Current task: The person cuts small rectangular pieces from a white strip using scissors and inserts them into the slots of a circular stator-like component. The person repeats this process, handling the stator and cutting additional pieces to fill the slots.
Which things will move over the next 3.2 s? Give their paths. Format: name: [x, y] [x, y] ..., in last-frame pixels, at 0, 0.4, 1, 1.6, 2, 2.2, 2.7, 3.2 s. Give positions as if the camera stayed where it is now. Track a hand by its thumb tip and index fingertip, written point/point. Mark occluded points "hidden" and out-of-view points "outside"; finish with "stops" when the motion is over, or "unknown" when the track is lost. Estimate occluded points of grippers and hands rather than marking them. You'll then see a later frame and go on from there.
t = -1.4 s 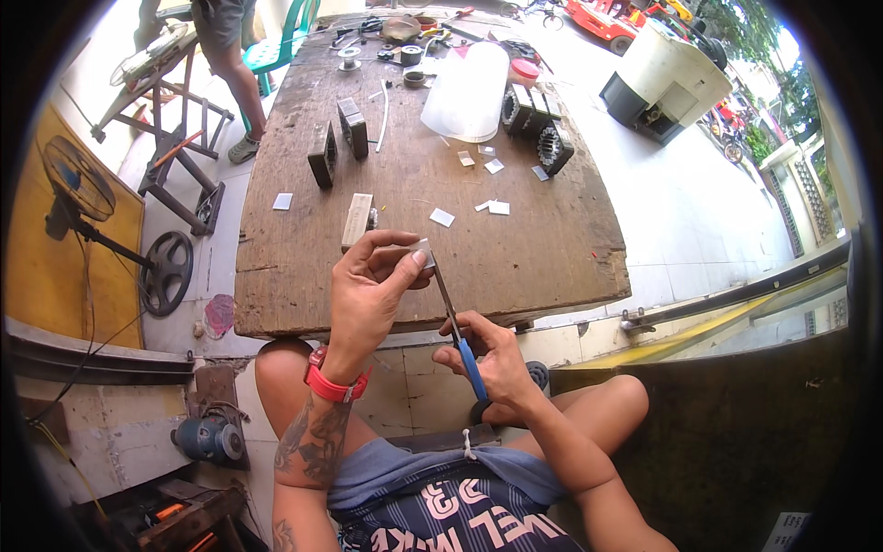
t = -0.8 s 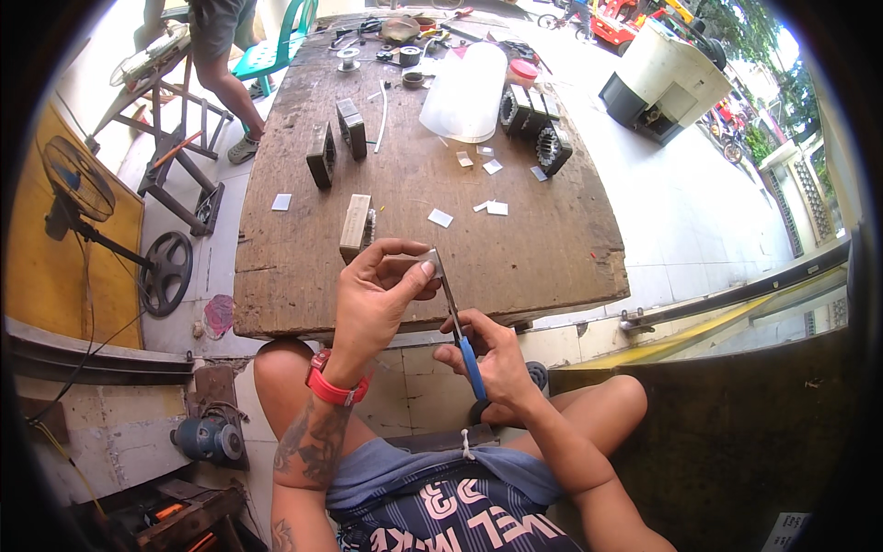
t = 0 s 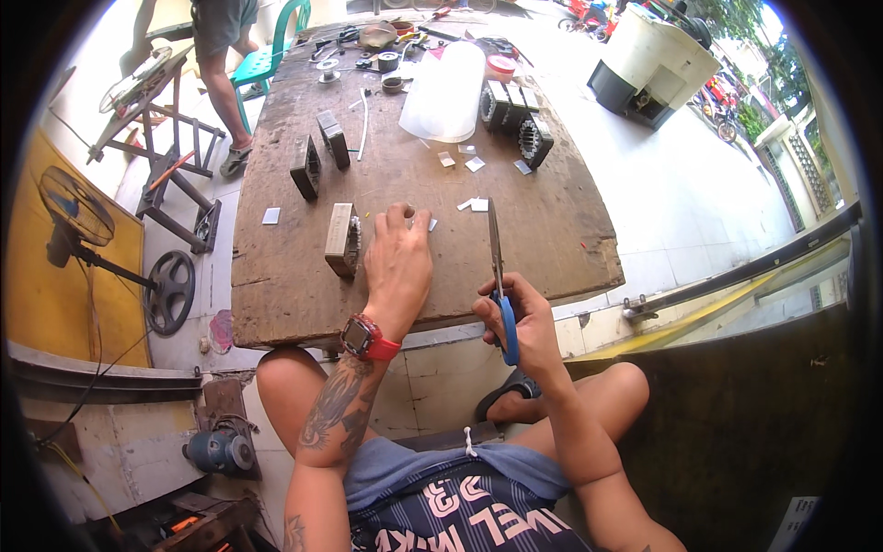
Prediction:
blue-handled scissors: [501, 291] [498, 286] [456, 321] [452, 324] [451, 327] [453, 325] [516, 272] [566, 250]
small translucent white plastic piece: [429, 224] [437, 231] [411, 248] [411, 251] [411, 253] [418, 260] [421, 267] [465, 289]
left hand: [419, 235]/[424, 211] [431, 239]/[428, 219] [406, 245]/[402, 227] unknown
right hand: [472, 302]/[481, 294] [472, 300]/[477, 290] [430, 350]/[446, 322] [428, 352]/[443, 326] [426, 352]/[442, 333] [428, 351]/[444, 330] [498, 297]/[527, 268] [478, 288]/[484, 266]

